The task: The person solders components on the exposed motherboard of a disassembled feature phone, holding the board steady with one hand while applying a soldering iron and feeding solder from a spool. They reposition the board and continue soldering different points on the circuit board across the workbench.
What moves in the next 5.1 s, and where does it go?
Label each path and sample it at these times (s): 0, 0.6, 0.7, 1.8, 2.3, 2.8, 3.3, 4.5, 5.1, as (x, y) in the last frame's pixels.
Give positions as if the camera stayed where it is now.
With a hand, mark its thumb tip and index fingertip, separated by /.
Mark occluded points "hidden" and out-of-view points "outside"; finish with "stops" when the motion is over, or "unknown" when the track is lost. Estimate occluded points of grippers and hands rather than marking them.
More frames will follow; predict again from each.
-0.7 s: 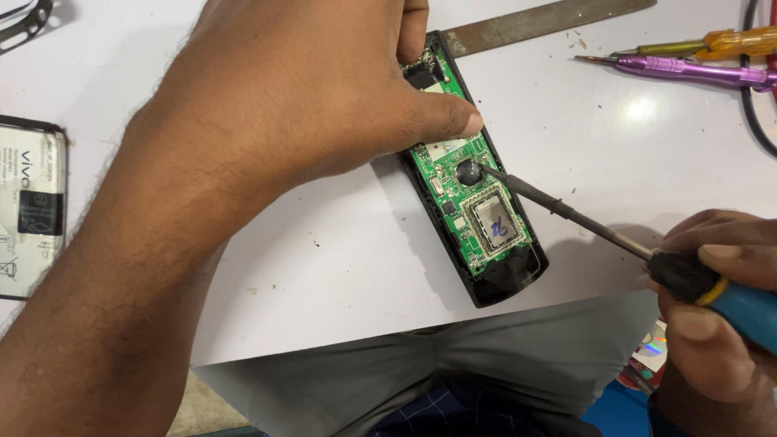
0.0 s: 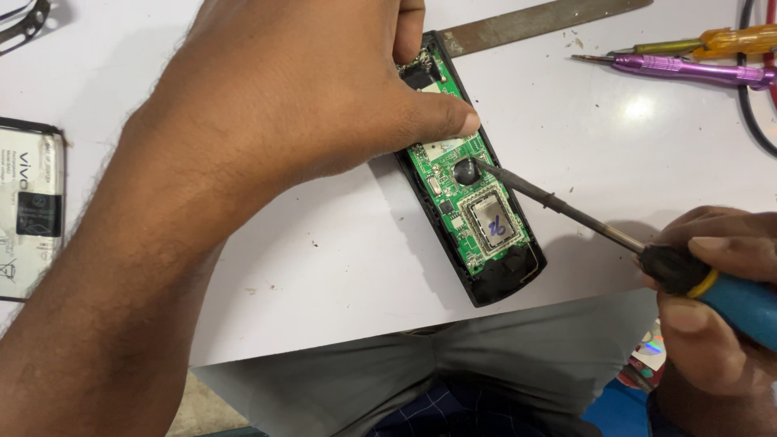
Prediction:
soldering iron with blue and yellow handle: (671, 268) (685, 276) (683, 272) (671, 239) (677, 241) (667, 230) (671, 237) (678, 231) (676, 231)
right hand: (679, 293)/(711, 227) (698, 319)/(713, 241) (678, 305)/(697, 248) (686, 252)/(713, 212) (688, 253)/(711, 212) (682, 247)/(710, 205) (681, 254)/(706, 217) (693, 251)/(712, 207) (690, 266)/(709, 206)

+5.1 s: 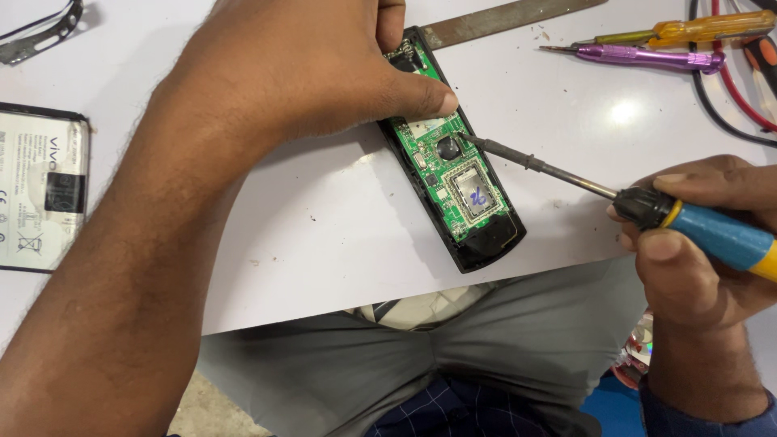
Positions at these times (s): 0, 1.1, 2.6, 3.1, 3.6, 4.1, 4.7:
disassembled black feature phone with green circuit board: (447, 148) (446, 148) (434, 172) (432, 178) stops
soldering iron with blue and yellow handle: (645, 206) (651, 210) (690, 201) (707, 206) (674, 237) (673, 238) (663, 239)
left hand: (438, 113)/(373, 65) (438, 111)/(377, 69) (454, 110)/(475, 61) (449, 90)/(448, 38) (437, 146)/(439, 68) (445, 147)/(442, 72) (444, 147)/(440, 73)
right hand: (657, 235)/(673, 183) (667, 233)/(683, 194) (721, 217)/(696, 180) (713, 232)/(681, 204) (680, 254)/(686, 206) (668, 263)/(681, 217) (682, 261)/(687, 212)

